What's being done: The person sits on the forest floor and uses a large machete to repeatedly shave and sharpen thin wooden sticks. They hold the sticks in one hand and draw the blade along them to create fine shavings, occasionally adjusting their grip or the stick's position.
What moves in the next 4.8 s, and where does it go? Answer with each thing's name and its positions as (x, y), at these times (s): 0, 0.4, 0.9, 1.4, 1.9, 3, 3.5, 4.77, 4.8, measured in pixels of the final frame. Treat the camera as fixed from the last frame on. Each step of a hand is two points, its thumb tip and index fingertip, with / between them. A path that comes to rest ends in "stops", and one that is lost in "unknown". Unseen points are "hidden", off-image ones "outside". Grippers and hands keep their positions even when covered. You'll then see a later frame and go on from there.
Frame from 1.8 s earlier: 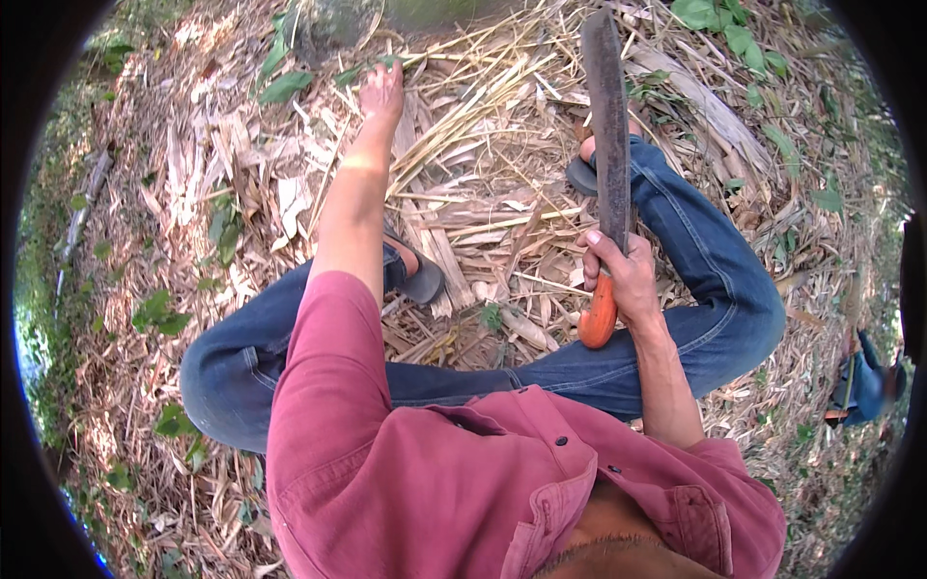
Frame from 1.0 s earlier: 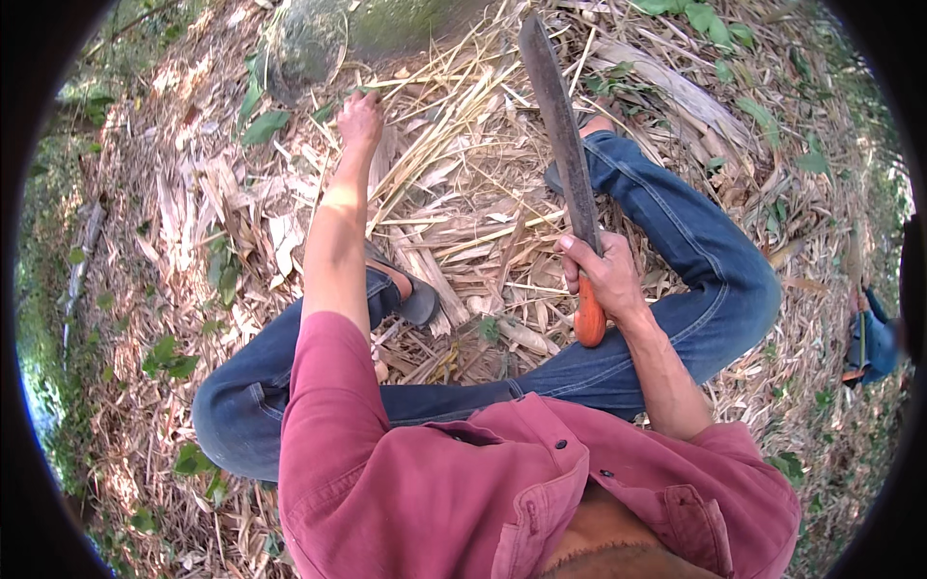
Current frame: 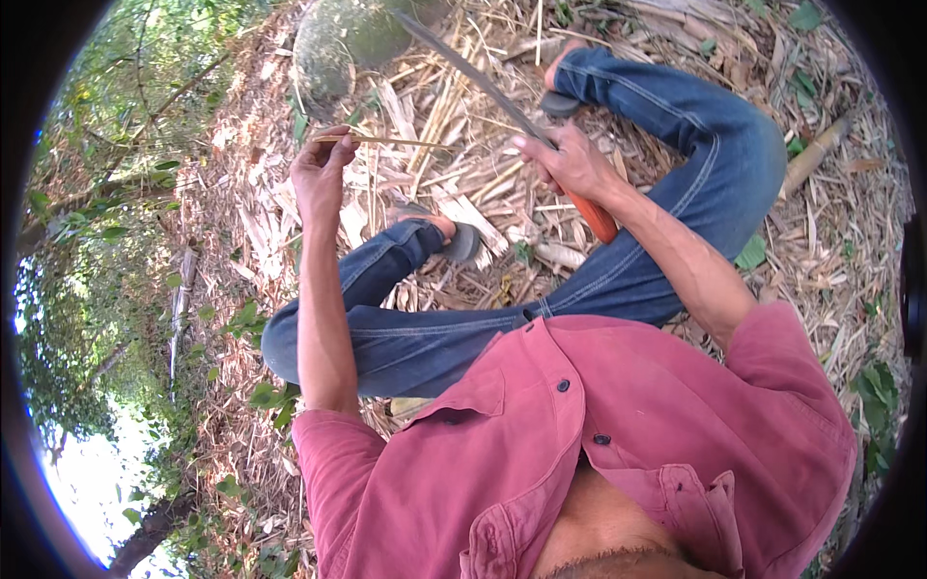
machete with orange handle: (519, 120) (475, 153) (482, 156) (494, 140) (490, 124) (470, 143) (462, 168) (513, 124) (518, 119)
thin bamboo stick: (384, 140) (417, 161) (415, 162) (402, 159) (392, 100) (426, 229) (418, 254) (429, 200) (429, 197)
left hand: (347, 135)/(346, 128) (393, 159)/(393, 155) (387, 162)/(388, 159) (419, 154)/(417, 150) (417, 121)/(423, 117) (419, 239)/(430, 214) (409, 264)/(425, 234) (378, 225)/(382, 209) (377, 224)/(379, 210)
right hand: (517, 140)/(533, 167) (484, 174)/(512, 199) (488, 175)/(519, 199) (495, 155)/(514, 187) (499, 146)/(514, 176) (491, 176)/(529, 164) (483, 197)/(519, 177) (503, 175)/(507, 179) (510, 157)/(517, 162)

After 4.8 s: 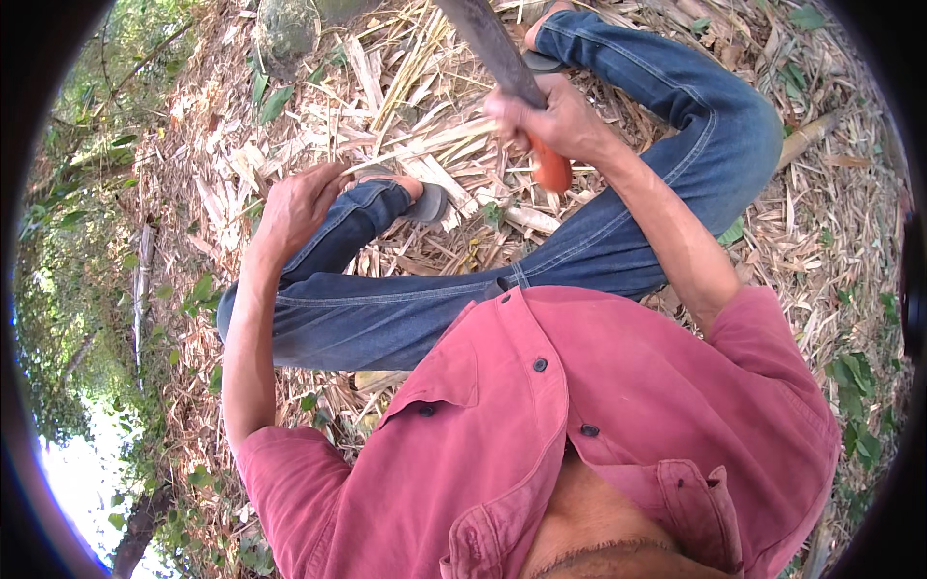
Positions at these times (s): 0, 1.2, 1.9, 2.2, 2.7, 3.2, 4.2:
machete with orange handle: (507, 69) (503, 47) (526, 54) (536, 53) (541, 49) (442, 101) (434, 148)
thin bamboo stick: (398, 152) (341, 169) (341, 100) (374, 138) (384, 118) (389, 70) (407, 131)
left hand: (339, 181)/(343, 167) (306, 242)/(326, 229) (353, 119)/(354, 119) (399, 146)/(402, 142) (368, 127)/(363, 126) (372, 122)/(395, 128) (397, 181)/(425, 187)
right hand: (495, 109)/(501, 116) (525, 83)/(538, 92) (511, 67)/(520, 92) (520, 65)/(531, 93) (521, 60)/(528, 85) (492, 118)/(510, 113) (492, 134)/(497, 121)

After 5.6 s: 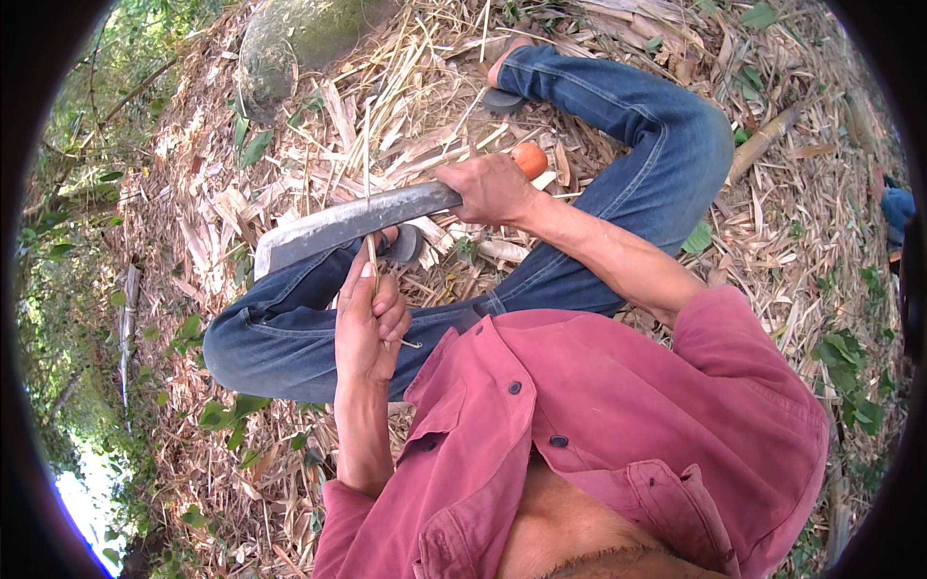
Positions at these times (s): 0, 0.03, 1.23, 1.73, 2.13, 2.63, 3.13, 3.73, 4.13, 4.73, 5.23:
machete with orange handle: (398, 206) (398, 205) (399, 214) (408, 146) (450, 104) (395, 160) (394, 191) (406, 165) (391, 203) (406, 160) (398, 183)
thin bamboo stick: (368, 200) (368, 197) (371, 200) (366, 242) (367, 258) (344, 192) (380, 171) (383, 213) (379, 187) (371, 246) (356, 240)
left hand: (371, 265)/(389, 233) (371, 267)/(387, 234) (375, 264)/(382, 238) (371, 309)/(377, 275) (371, 335)/(377, 303) (350, 232)/(366, 216) (381, 210)/(390, 218) (384, 253)/(389, 231) (379, 244)/(385, 224) (377, 301)/(377, 270) (367, 291)/(362, 268)
right hand: (450, 199)/(458, 185) (450, 198)/(458, 184) (449, 199)/(456, 186) (461, 156)/(466, 150) (472, 131)/(482, 127) (450, 172)/(457, 155) (446, 195)/(451, 173) (448, 173)/(459, 161) (442, 196)/(448, 184) (454, 164)/(461, 156) (451, 179)/(459, 171)

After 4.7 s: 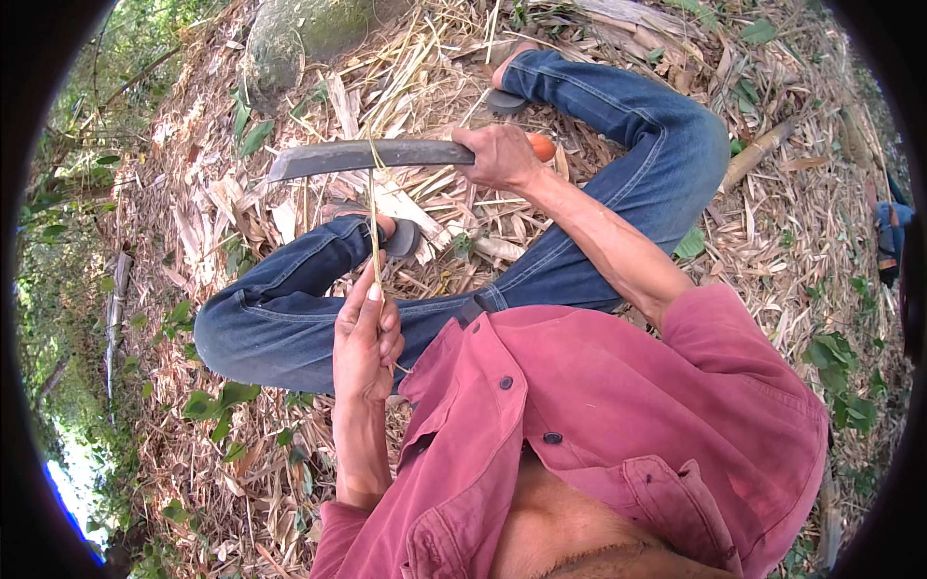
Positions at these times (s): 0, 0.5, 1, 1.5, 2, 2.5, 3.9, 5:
machete with orange handle: (410, 152) (402, 173) (407, 166) (438, 104) (427, 121) (448, 74) (443, 57) (420, 104)
thin bamboo stick: (374, 232) (357, 226) (371, 224) (362, 240) (375, 216) (320, 114) (331, 105) (386, 83)
left hand: (377, 287)/(377, 257) (367, 277)/(361, 255) (382, 275)/(371, 252) (374, 302)/(365, 276) (373, 278)/(369, 256) (359, 133)/(359, 131) (345, 128)/(349, 137) (376, 134)/(387, 129)
right hand: (457, 159)/(464, 151) (454, 172)/(462, 164) (452, 175)/(460, 165) (474, 132)/(478, 137) (467, 143)/(472, 135) (453, 120)/(447, 138) (505, 76)/(510, 71) (474, 101)/(473, 94)

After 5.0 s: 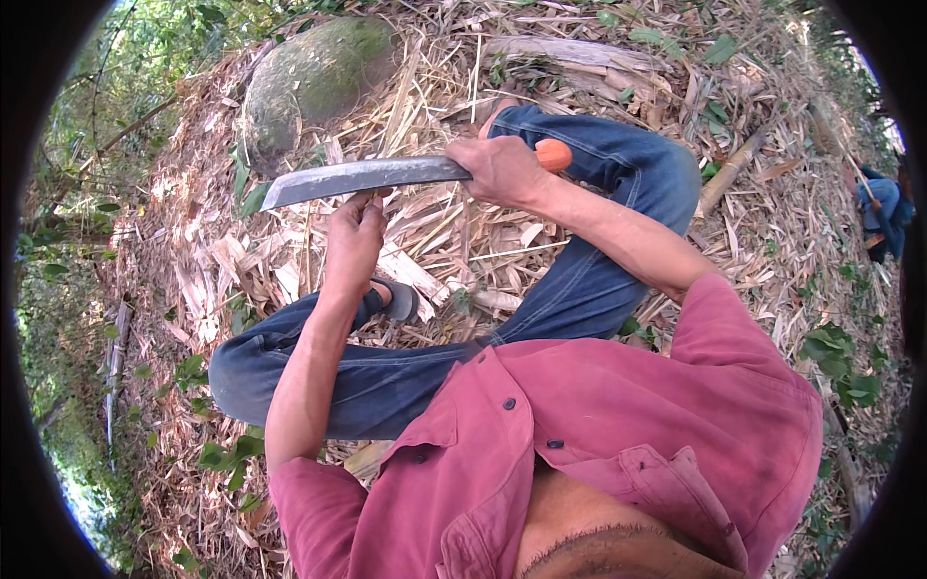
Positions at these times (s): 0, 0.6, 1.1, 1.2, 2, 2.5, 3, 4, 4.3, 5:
machete with orange handle: (417, 169) (440, 92) (406, 147) (410, 138) (414, 164) (475, 44) (421, 143) (442, 107) (487, 68) (436, 60)
thin bamboo stick: (385, 151) (375, 171) (372, 182) (372, 178) (374, 155) (376, 172) (379, 182) (373, 183) (382, 201) (150, 141)
left hand: (380, 200)/(389, 194) (375, 210)/(390, 211) (372, 207)/(388, 211) (372, 206)/(389, 210) (371, 219)/(391, 221) (377, 226)/(396, 226) (375, 226)/(396, 228) (364, 233)/(386, 235) (371, 248)/(389, 252) (177, 188)/(191, 148)
right hand: (466, 163)/(464, 156) (480, 113)/(482, 110) (454, 140)/(452, 131) (458, 124)/(458, 116) (461, 155)/(460, 144) (517, 74)/(518, 71) (466, 145)/(472, 135) (479, 115)/(479, 109) (512, 88)/(511, 83) (428, 80)/(424, 102)

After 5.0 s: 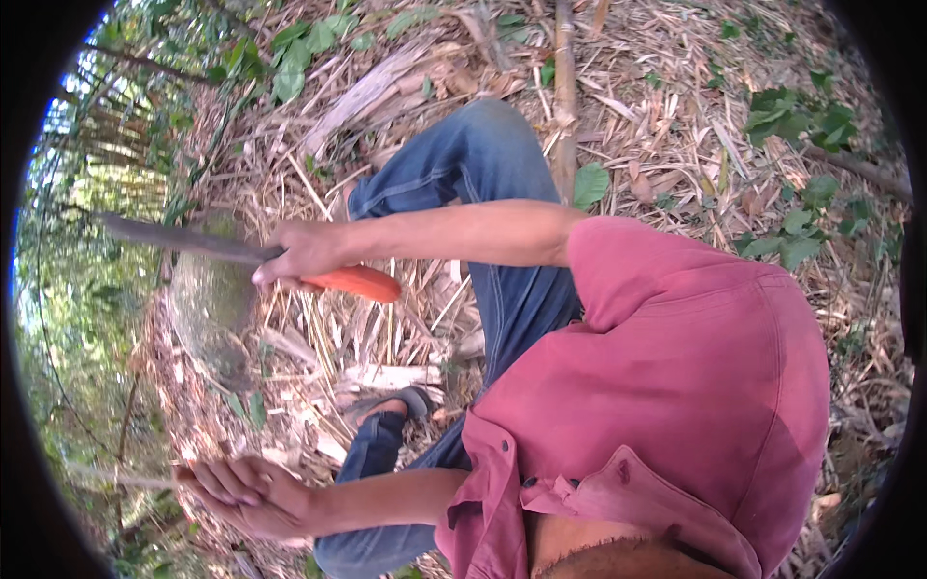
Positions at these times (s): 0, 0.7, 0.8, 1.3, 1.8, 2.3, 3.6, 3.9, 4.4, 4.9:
machete with orange handle: (249, 253) (320, 170) (316, 162) (246, 321) (264, 308) (236, 197) (305, 314) (288, 274) (286, 262) (315, 192)
thin bamboo stick: (152, 481) (171, 317) (166, 318) (203, 336) (233, 335) (245, 341) (267, 334) (275, 352) (306, 395) hidden
left hand: (190, 491)/(175, 466) (197, 347)/(202, 322) (196, 349)/(201, 321) (237, 368)/(243, 356) (266, 372)/(275, 352) (278, 379)/(285, 359) (292, 367)/(303, 349) (300, 379)/(309, 361) (327, 420)/(336, 398) (306, 576)/(292, 549)
right hand: (256, 276)/(272, 286) (308, 180)/(291, 201) (298, 171)/(286, 192) (282, 289)/(280, 278) (293, 280)/(290, 268) (270, 191)/(280, 183) (335, 284)/(329, 273) (317, 252)/(316, 241) (320, 241)/(322, 233) (317, 212)/(324, 201)

